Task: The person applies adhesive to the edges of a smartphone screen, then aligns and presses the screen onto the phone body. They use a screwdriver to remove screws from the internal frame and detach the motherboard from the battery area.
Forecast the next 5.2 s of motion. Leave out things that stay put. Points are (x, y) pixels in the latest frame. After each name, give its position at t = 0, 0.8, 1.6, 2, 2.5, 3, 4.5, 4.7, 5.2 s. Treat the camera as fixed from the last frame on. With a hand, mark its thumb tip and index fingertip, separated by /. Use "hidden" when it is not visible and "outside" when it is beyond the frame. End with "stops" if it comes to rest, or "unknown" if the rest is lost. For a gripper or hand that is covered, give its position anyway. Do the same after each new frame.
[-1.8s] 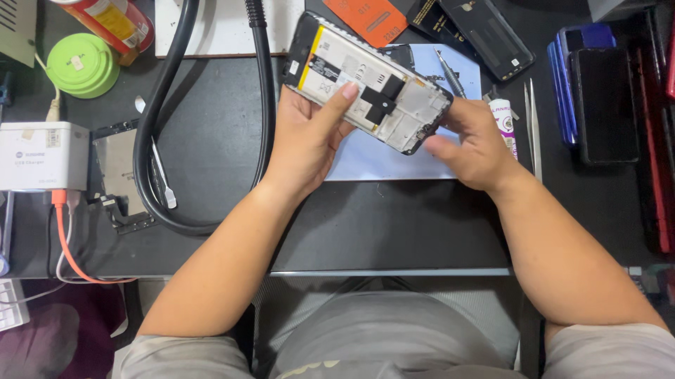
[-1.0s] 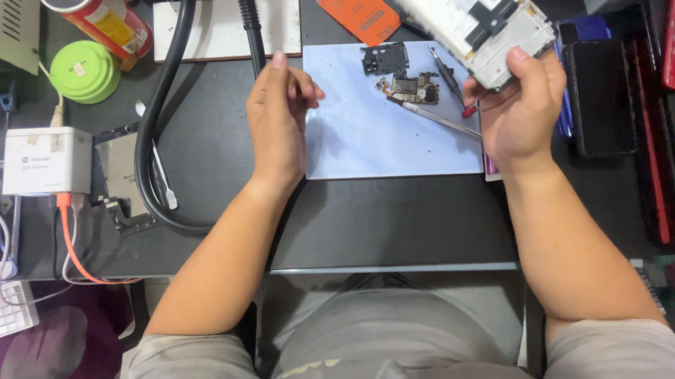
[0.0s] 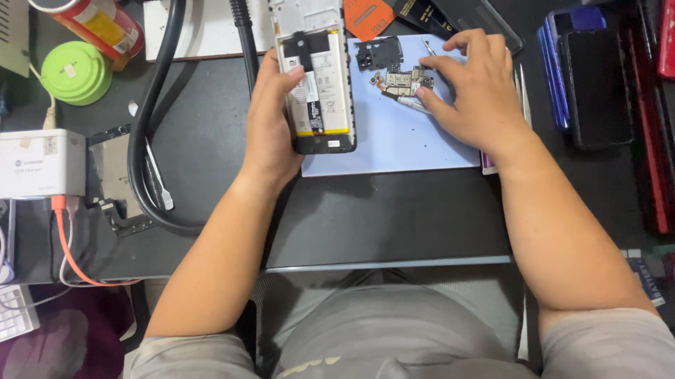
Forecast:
opened phone body with battery: (315, 74) (355, 123) (368, 126) (369, 132) (370, 129) (371, 130) (362, 125) (365, 124) (369, 126)
phone motherboard: (406, 83) (437, 43) (386, 82) (371, 92) (374, 90) (374, 91) (428, 39) (431, 36) (469, 49)
left hand: (297, 73)/(307, 45) (346, 94)/(364, 85) (368, 117)/(367, 88) (371, 124)/(369, 108) (369, 106)/(370, 103) (370, 109)/(369, 106) (357, 123)/(367, 87) (364, 128)/(366, 88) (368, 131)/(367, 90)
right hand: (419, 95)/(424, 69) (463, 49)/(473, 42) (413, 95)/(423, 74) (402, 105)/(402, 79) (404, 106)/(408, 87) (404, 107)/(406, 81) (438, 78)/(483, 28) (434, 92)/(452, 53) (492, 49)/(496, 30)

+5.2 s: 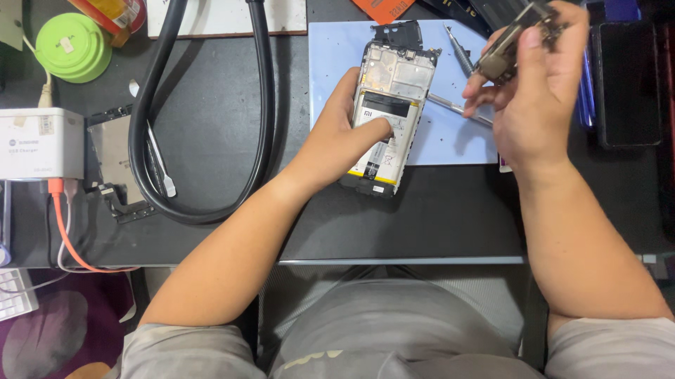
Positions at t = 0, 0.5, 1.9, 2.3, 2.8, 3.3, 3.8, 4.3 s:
opened phone body with battery: (389, 120) (392, 121) (397, 123) (399, 122) (376, 130) (374, 137) stops
phone motherboard: (515, 44) (425, 88) (412, 83) (417, 81) (485, 26) (480, 26) (416, 69) (335, 50)
left hand: (387, 125)/(388, 80) (393, 130)/(386, 83) (400, 139)/(394, 84) (402, 133)/(392, 82) (388, 157)/(371, 78) (378, 168)/(403, 84) (407, 148)/(391, 67) (336, 44)/(336, 43)
right hand: (530, 41)/(535, 21) (449, 88)/(468, 45) (434, 97)/(441, 66) (445, 90)/(456, 63) (494, 47)/(527, 22) (471, 60)/(512, 9) (425, 98)/(436, 73) (409, 69)/(402, 46)

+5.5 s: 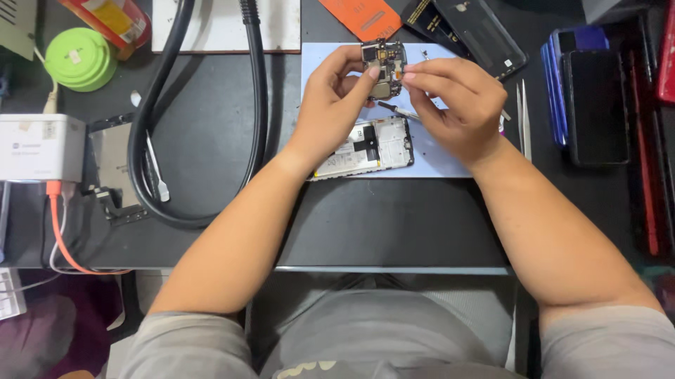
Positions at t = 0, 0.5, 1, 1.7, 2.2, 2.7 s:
phone motherboard: (384, 69) (386, 72) (392, 86) (400, 89) (410, 94) (407, 96)
left hand: (373, 73)/(376, 61) (382, 79)/(372, 50) (389, 87)/(392, 57) (393, 85)/(400, 75) (402, 97)/(407, 78) (405, 99)/(412, 79)
right hand: (409, 81)/(411, 76) (408, 83)/(413, 78) (405, 83)/(407, 82) (408, 84)/(422, 63) (411, 88)/(409, 75) (409, 89)/(413, 83)

